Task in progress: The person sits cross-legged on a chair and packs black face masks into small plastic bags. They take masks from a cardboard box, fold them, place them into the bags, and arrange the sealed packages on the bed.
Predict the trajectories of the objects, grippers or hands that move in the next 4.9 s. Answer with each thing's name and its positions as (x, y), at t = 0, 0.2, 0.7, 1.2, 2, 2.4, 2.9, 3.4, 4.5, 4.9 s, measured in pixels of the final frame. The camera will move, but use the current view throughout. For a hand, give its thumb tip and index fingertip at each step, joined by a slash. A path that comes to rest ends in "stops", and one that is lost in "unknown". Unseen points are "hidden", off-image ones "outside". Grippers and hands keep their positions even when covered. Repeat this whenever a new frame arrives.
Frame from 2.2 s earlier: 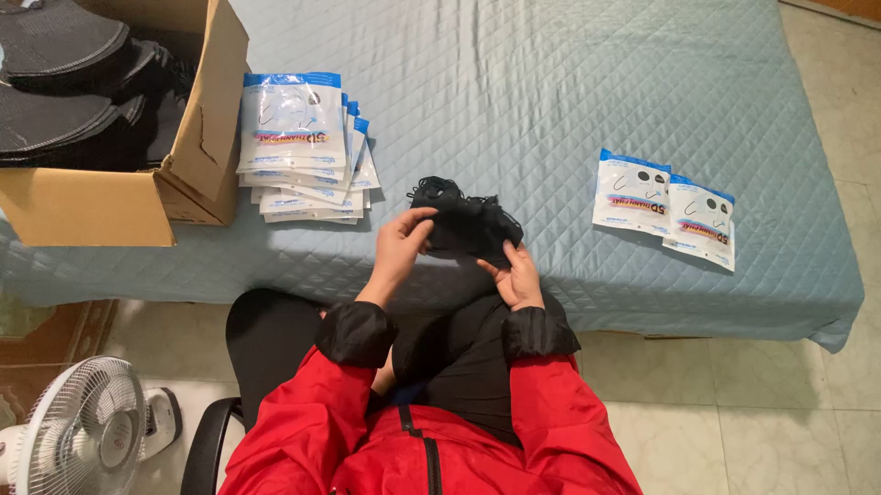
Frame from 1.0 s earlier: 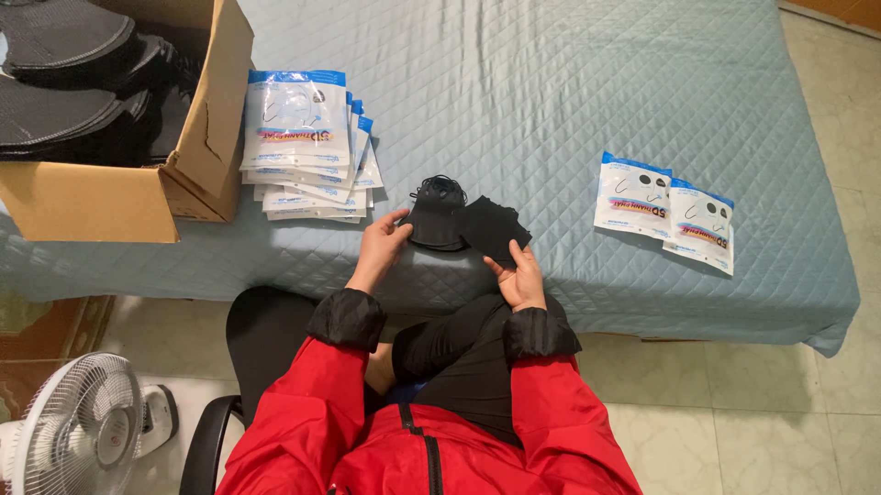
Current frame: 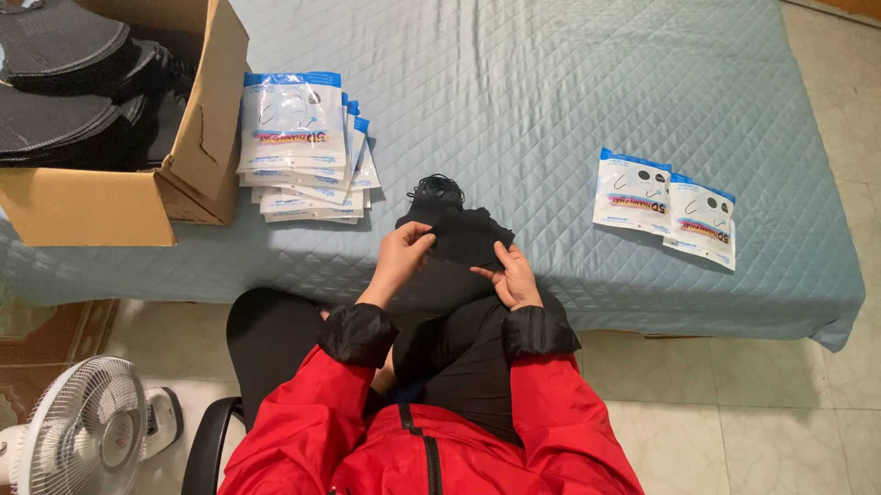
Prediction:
stack of black face masks: (435, 203) (435, 203) (435, 203) (435, 203) (435, 203) (435, 203) (435, 203) (435, 203) (441, 218) (442, 228)
small bunch of black face masks: (476, 237) (482, 235) (506, 230) (496, 231) (479, 239) (477, 240) (476, 241) (465, 234) hidden hidden
left hand: (431, 237)/(432, 232) (424, 230)/(426, 224) (402, 224)/(401, 209) (405, 228)/(404, 211) (448, 243)/(446, 222) (444, 242)/(441, 223) (444, 240)/(443, 228) (435, 229)/(433, 225) (417, 216)/(402, 210) (435, 238)/(421, 220)
right hand: (497, 242)/(492, 238) (508, 238)/(503, 234) (524, 237)/(519, 231) (513, 239)/(508, 232) (492, 245)/(488, 240) (492, 245)/(488, 239) (490, 245)/(486, 239) (484, 248)/(479, 234) (453, 229)/(467, 211) (444, 244)/(471, 217)

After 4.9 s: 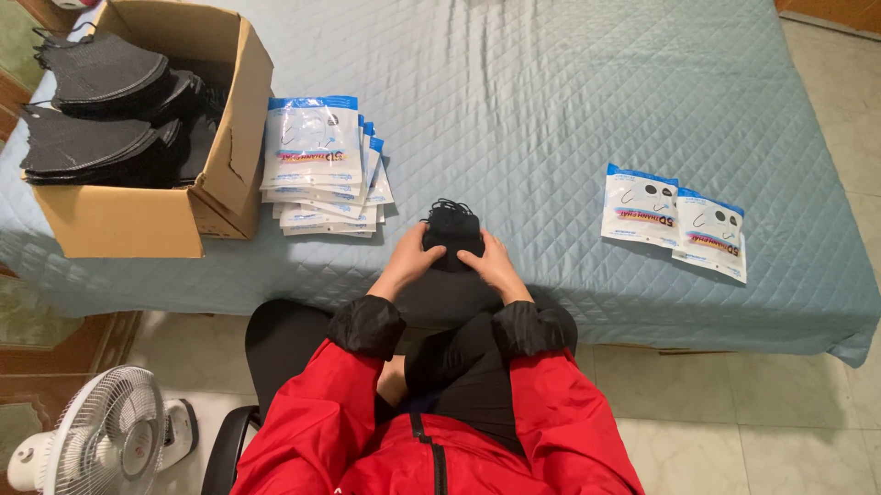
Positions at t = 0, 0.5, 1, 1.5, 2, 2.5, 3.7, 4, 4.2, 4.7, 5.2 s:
stack of black face masks: (452, 235) (440, 241) (411, 261) (334, 316) (316, 290) (310, 288) (386, 346) (398, 360) (404, 366) (407, 364) (406, 374)
white and blue plastic mask bag: (312, 144) (312, 144) (312, 144) (312, 144) (312, 144) (318, 143) (447, 257) (449, 280) (458, 277) (454, 288) (445, 301)
left hand: (445, 250)/(432, 233) (441, 243)/(428, 248) (430, 291)/(433, 283) (397, 317)/(393, 265) (372, 292)/(370, 279) (374, 292)/(373, 277) (408, 328)/(401, 298) (414, 334)/(409, 307) (417, 335)/(410, 296) (404, 312)/(369, 296) (408, 305)/(402, 294)
right hand: (454, 255)/(480, 230) (454, 248)/(463, 244) (443, 252)/(445, 250) (394, 296)/(395, 289) (365, 193)/(363, 181) (374, 177)/(374, 176) (434, 289)/(439, 292) (442, 305)/(444, 308) (447, 311)/(451, 315) (425, 332)/(430, 335) (419, 339)/(424, 343)

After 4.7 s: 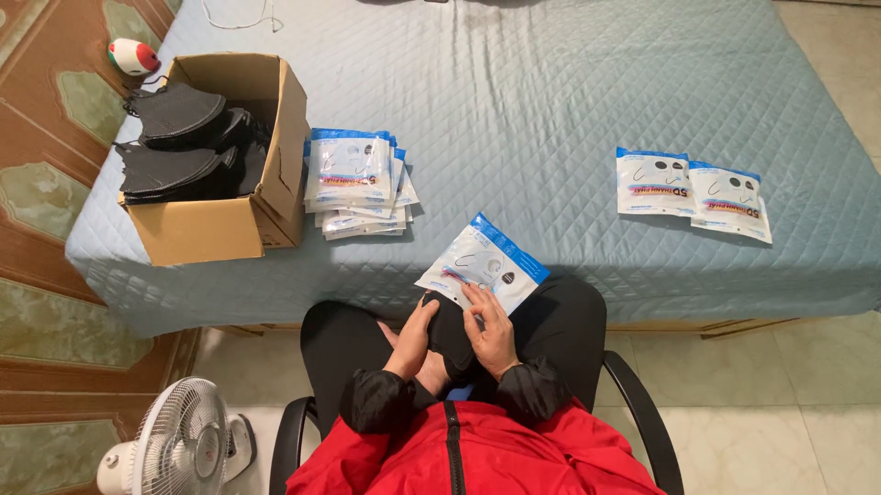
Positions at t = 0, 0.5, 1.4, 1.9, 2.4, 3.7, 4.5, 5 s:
stack of black face masks: (449, 327) (447, 332) (451, 316) (455, 305) hidden hidden hidden hidden
white and blue plastic mask bag: (483, 267) (477, 279) (450, 295) (453, 303) (457, 290) (577, 174) stops
left hand: (439, 301)/(406, 293) (442, 293)/(435, 286) (446, 301)/(446, 294) (409, 298)/(410, 281) (435, 312)/(405, 271) (428, 292)/(411, 259) (425, 295)/(416, 269) (432, 295)/(426, 275)
right hand: (461, 312)/(466, 315) (456, 319)/(461, 322) (449, 322)/(452, 324) (481, 298)/(483, 303) (482, 304)/(480, 301) (594, 191)/(593, 198) (624, 187)/(675, 186) (615, 185)/(674, 171)

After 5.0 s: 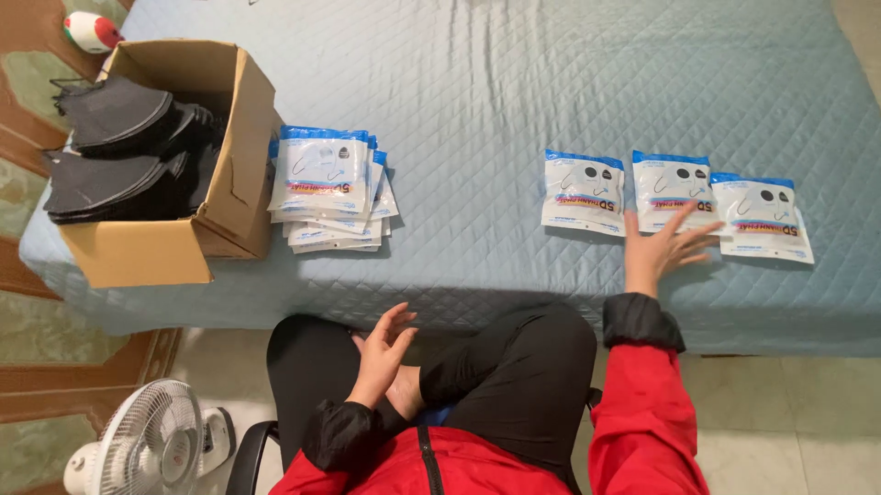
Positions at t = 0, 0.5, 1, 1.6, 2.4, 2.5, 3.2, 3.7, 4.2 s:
white and blue plastic mask bag: (584, 193) (595, 189) (603, 189) stops
bunch of black face masks: (118, 113) (118, 113) (118, 113) (127, 113) (123, 93) (105, 69) (381, 251) (481, 281) (501, 265)
left hand: (412, 330)/(407, 305) (387, 341)/(385, 314) (290, 290)/(290, 264) (120, 140)/(90, 106) (98, 114)/(99, 102) (81, 102)/(73, 79) (365, 265)/(363, 235) (468, 311)/(487, 294) (458, 285)/(450, 261)
right hand: (629, 210)/(699, 200) (561, 222)/(565, 192) (435, 255)/(451, 226) (434, 258)/(449, 226) (435, 259)/(450, 227) (435, 259)/(450, 227) (455, 309)/(448, 297) (524, 261)/(471, 281) (535, 257)/(503, 259)

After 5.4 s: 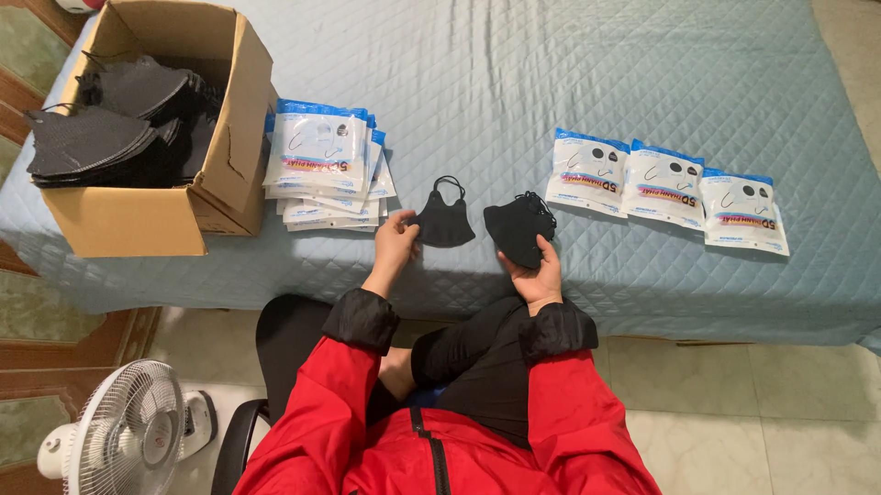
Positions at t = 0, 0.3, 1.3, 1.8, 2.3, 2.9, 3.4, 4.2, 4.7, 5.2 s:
bunch of black face masks: (519, 230) (510, 232) (494, 237) (502, 235) (518, 228) (511, 230) (498, 234) (504, 236) (517, 231) (512, 232)
black face mask: hidden hidden hidden (470, 227) (440, 221) (437, 218) (437, 218) (437, 218) hidden hidden
black face mask: hidden hidden hidden hidden hidden hidden hidden (472, 234) (443, 217) (446, 225)
left hand: (416, 230)/(415, 217) (417, 232)/(417, 219) (464, 237)/(452, 215) (452, 228)/(454, 221) (420, 229)/(419, 217) (422, 233)/(420, 220) (418, 230)/(417, 216) (449, 230)/(450, 224) (417, 223)/(416, 215) (417, 229)/(417, 216)
right hand: (538, 234)/(524, 231) (530, 236)/(516, 233) (506, 244)/(500, 241) (514, 238)/(505, 233) (528, 236)/(521, 233) (525, 238)/(516, 234) (514, 242)/(505, 235) (512, 242)/(508, 233) (526, 239)/(519, 237) (535, 235)/(521, 232)

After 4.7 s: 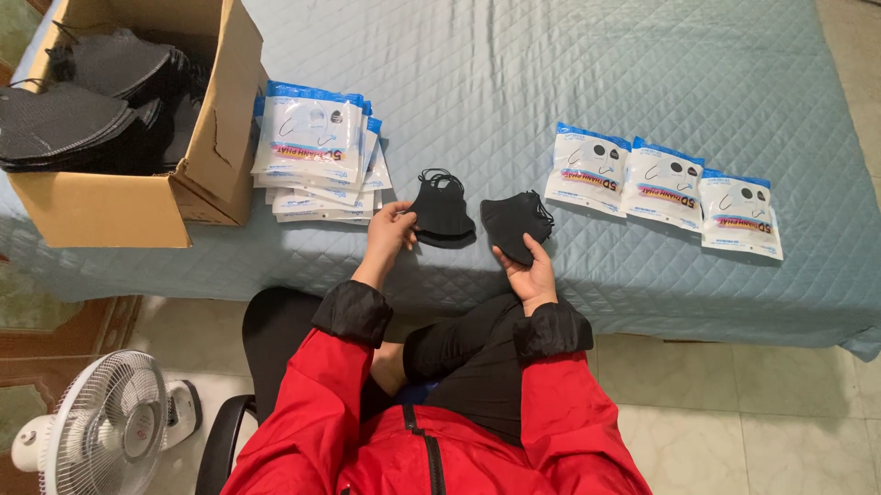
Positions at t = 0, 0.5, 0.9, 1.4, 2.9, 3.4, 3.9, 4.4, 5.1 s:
bunch of black face masks: (516, 226) (511, 227) (508, 227) (500, 228) (518, 223) (515, 225) (513, 226) (502, 227) (493, 232)
left hand: (414, 215)/(412, 207) (414, 222)/(414, 208) (414, 222)/(415, 210) (413, 222)/(406, 208) (414, 212)/(412, 205) (414, 221)/(415, 209) (413, 222)/(414, 209) (415, 222)/(414, 210) (459, 232)/(453, 206)
right hand: (525, 234)/(518, 232) (535, 231)/(520, 227) (528, 232)/(514, 228) (519, 233)/(505, 228) (528, 231)/(522, 227) (526, 232)/(520, 231) (526, 234)/(520, 233) (518, 235)/(510, 232) (506, 239)/(500, 232)

